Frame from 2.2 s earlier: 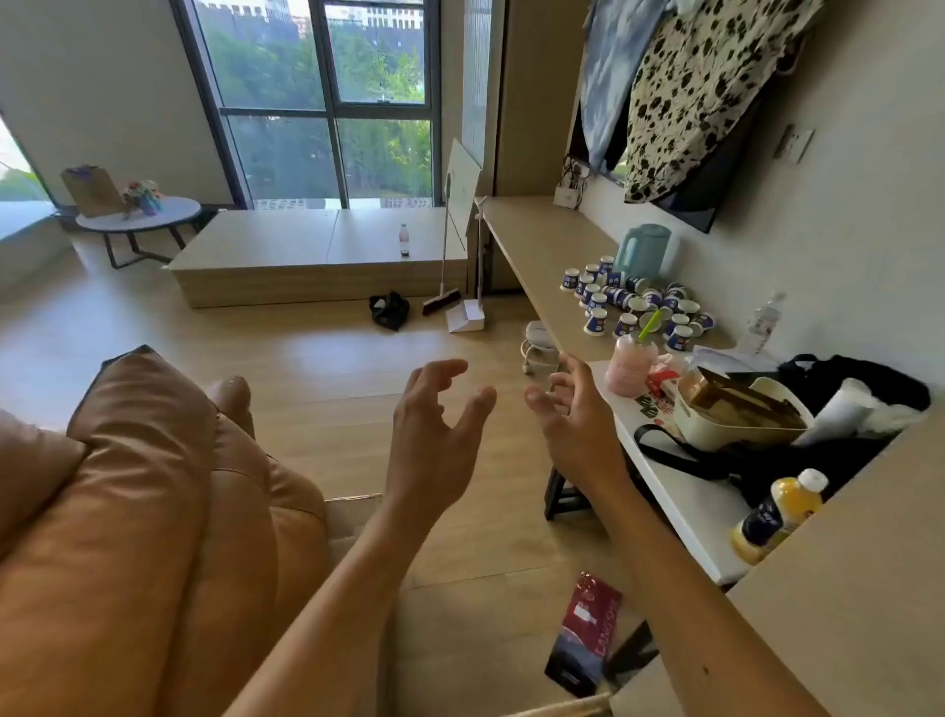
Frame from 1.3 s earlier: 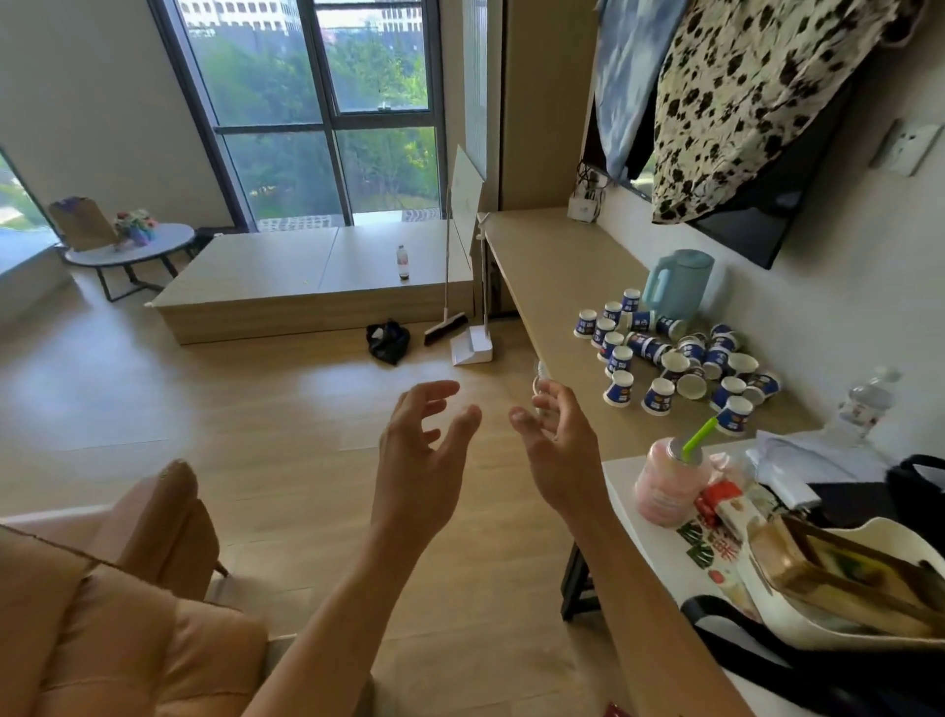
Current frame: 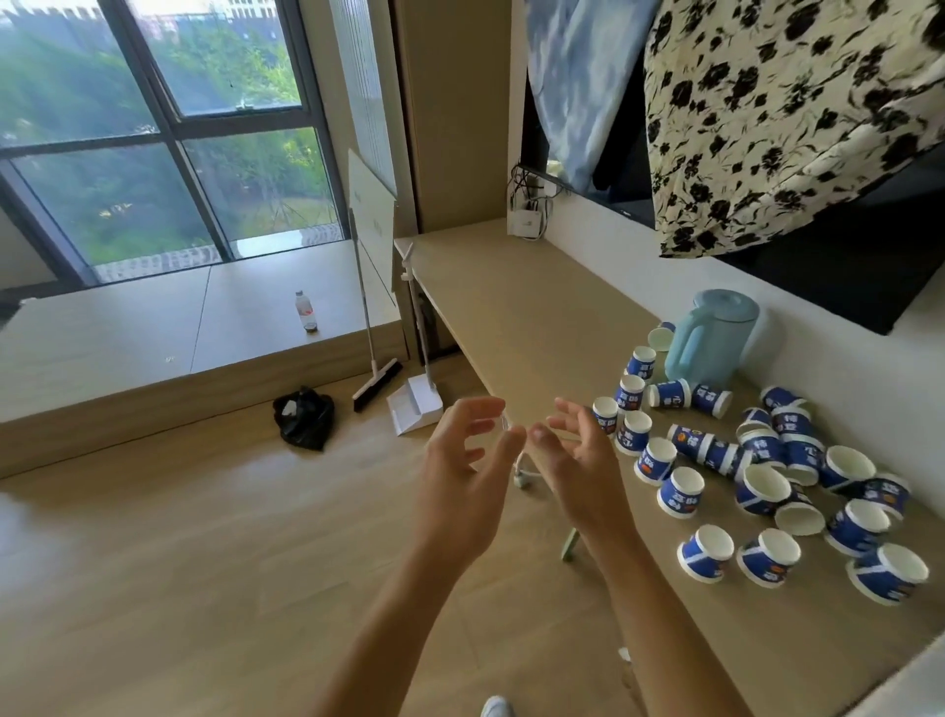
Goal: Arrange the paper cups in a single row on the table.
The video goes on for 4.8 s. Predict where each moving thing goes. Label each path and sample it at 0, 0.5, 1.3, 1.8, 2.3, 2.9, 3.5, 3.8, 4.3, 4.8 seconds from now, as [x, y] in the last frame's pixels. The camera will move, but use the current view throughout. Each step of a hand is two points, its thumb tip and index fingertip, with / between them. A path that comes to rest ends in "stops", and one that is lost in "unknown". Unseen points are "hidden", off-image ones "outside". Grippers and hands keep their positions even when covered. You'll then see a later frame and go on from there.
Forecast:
blue and white paper cup: [661, 337] [661, 337] [661, 337] [661, 337] [661, 337] [662, 329] [607, 299] [587, 286] [574, 277] [557, 275]
left hand: [514, 425]/[512, 407] [531, 314]/[530, 304] [524, 238]/[529, 236] [556, 234]/[560, 233] [581, 230]/[586, 236] [572, 237]/[576, 241] [575, 272]/[588, 263] [572, 295]/[597, 278] [565, 290]/[578, 269] [549, 288]/[558, 271]
right hand: [535, 422]/[556, 396] [551, 335]/[567, 325] [549, 275]/[569, 280] [578, 278]/[593, 284] [606, 285]/[620, 291] [647, 331]/[671, 330] [596, 300]/[614, 297] [574, 279]/[606, 280] [622, 352]/[646, 345] [619, 353]/[639, 351]

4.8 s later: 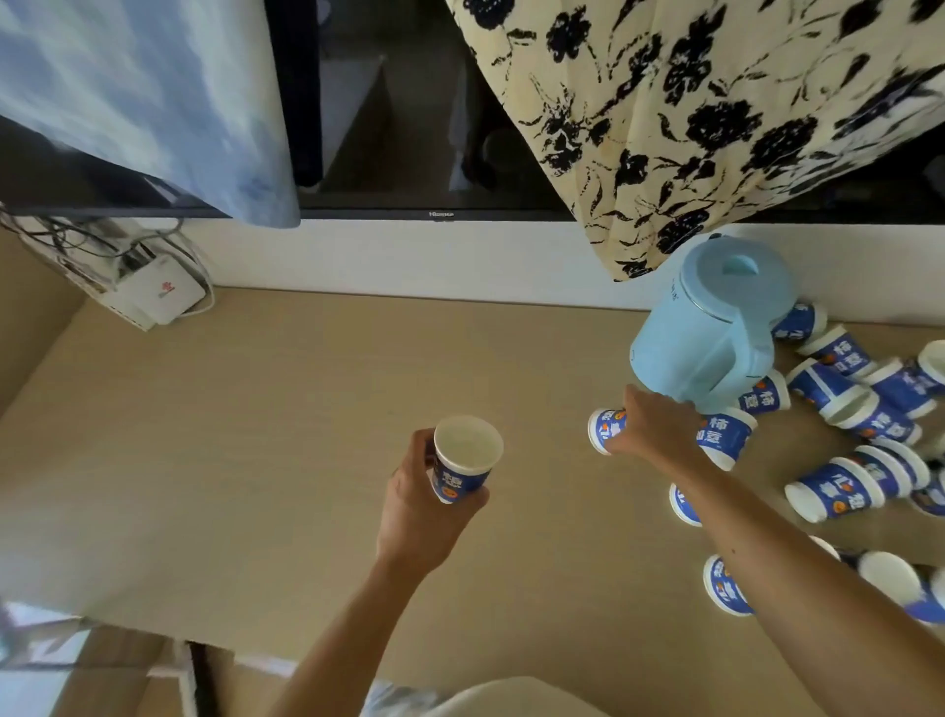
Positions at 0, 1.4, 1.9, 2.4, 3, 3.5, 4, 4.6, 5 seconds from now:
blue and white paper cup: [464, 457] [188, 359] [227, 299] [248, 286] stops
blue and white paper cup: [608, 430] [307, 380] [302, 360] [308, 360] [299, 343] [298, 300] [292, 286] stops
left hand: [479, 495]/[450, 441] [217, 381]/[186, 352] [248, 315]/[221, 295] [269, 300]/[244, 281] [268, 298]/[245, 279] [257, 315]/[217, 293] [249, 338]/[225, 316] [233, 340]/[221, 323] [244, 328]/[239, 308]
right hand: [617, 442]/[634, 413] [276, 402]/[300, 368] [268, 378]/[301, 349] [286, 391]/[300, 349] [282, 374]/[289, 333] [285, 322]/[294, 292] [282, 303]/[292, 277] [296, 345]/[332, 316] [355, 349]/[404, 319]

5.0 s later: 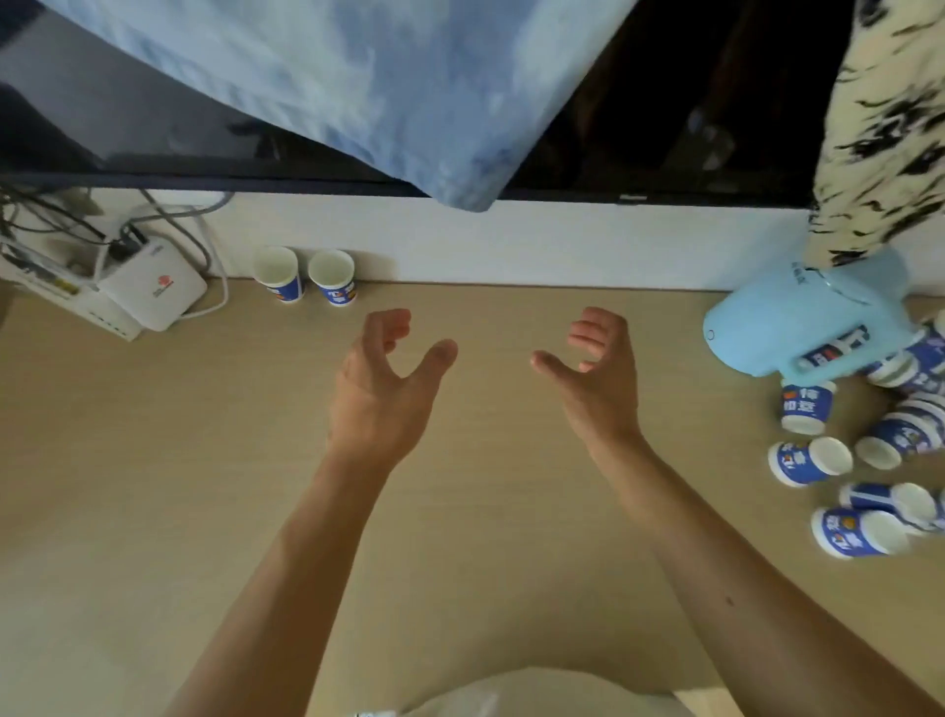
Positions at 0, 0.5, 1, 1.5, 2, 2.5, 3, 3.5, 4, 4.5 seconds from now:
blue and white paper cup: [809, 461] [809, 461] [795, 463] [848, 430] [871, 463] [845, 473] [845, 483] [758, 471] [576, 473] [390, 420]
blue and white paper cup: [859, 532] [859, 532] [859, 532] [859, 532] [859, 532] [842, 531] [837, 483] [791, 454] [633, 458] [440, 361]
left hand: [447, 339]/[411, 314] [778, 440]/[727, 406] [878, 476]/[831, 448] [894, 469]/[829, 462] outside/[860, 447] [892, 484]/[851, 452] [925, 497]/[819, 453] [796, 470]/[745, 444] [604, 472]/[570, 446] [420, 425]/[387, 401]
right hand: [531, 353]/[581, 316] [770, 431]/[810, 399] [815, 485]/[830, 438] [860, 456]/[897, 431] [902, 505]/[906, 441] [847, 538]/[850, 498] [841, 468]/[843, 476] [809, 467]/[763, 432] [641, 487]/[601, 434] [432, 394]/[444, 355]

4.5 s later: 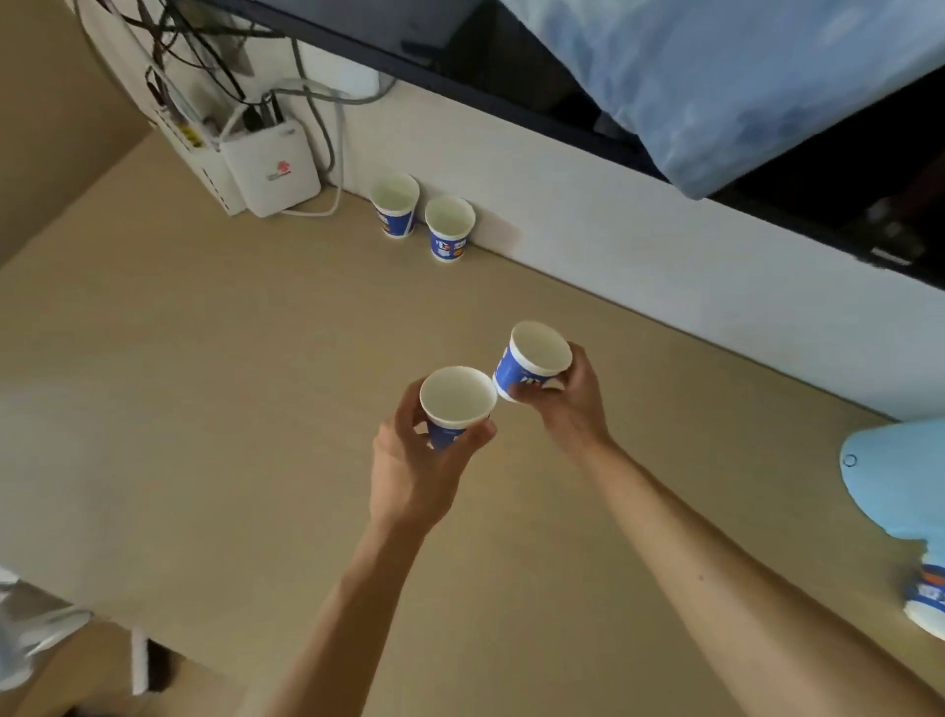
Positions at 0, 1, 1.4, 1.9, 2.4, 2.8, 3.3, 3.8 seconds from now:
blue and white paper cup: [456, 407] [444, 317] [451, 313] [518, 310] [551, 281] [555, 275] stops
blue and white paper cup: [532, 361] [503, 249] stops
left hand: [487, 426]/[460, 383] [468, 330]/[448, 292] [477, 326]/[453, 286] [531, 332]/[501, 280] [511, 346]/[491, 315] [506, 346]/[490, 319] [513, 360]/[494, 332] [728, 549]/[709, 502]
right hand: [507, 394]/[535, 356] [484, 269]/[516, 244] [511, 296]/[543, 265] [504, 329]/[529, 291] [532, 296]/[563, 270] [535, 288]/[566, 263] [549, 328]/[596, 307] [741, 533]/[794, 515]

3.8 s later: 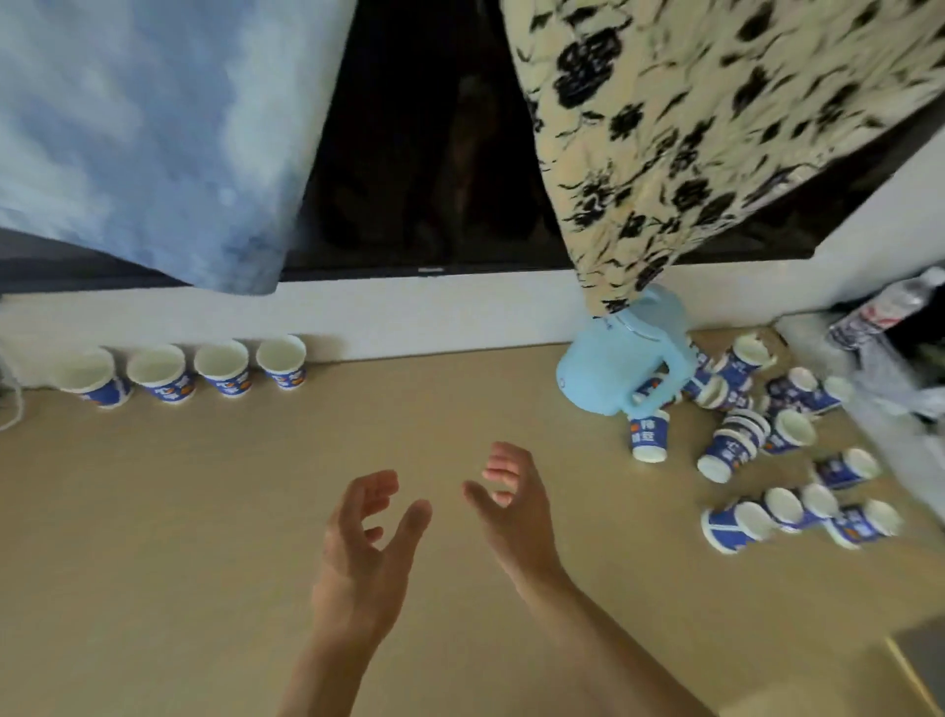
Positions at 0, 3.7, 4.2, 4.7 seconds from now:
blue and white paper cup: [737, 525] [366, 533] [283, 507] [289, 514]
blue and white paper cup: [778, 509] [405, 451] [344, 374] [343, 358]
left hand: [421, 502]/[401, 478] [406, 532]/[365, 521] [324, 521]/[289, 486] [320, 529]/[290, 494]
right hand: [462, 482]/[490, 448] [399, 483]/[397, 439] [333, 400]/[348, 366] [332, 381]/[346, 348]

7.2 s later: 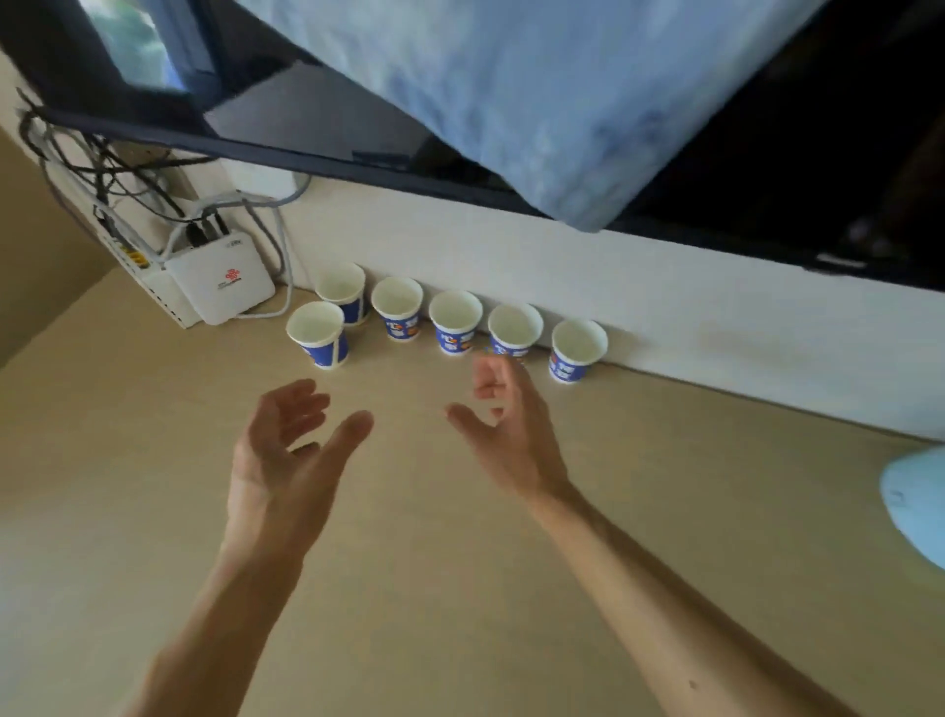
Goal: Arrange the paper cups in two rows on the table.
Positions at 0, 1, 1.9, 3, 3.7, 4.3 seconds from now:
blue and white paper cup: outside outside outside outside [683, 667] [377, 589]
blue and white paper cup: outside outside outside outside outside [497, 523]
left hand: [369, 410]/[321, 378] outside outside outside outside [408, 674]/[358, 598]
right hand: [446, 410]/[470, 368] outside outside outside outside [471, 562]/[506, 493]

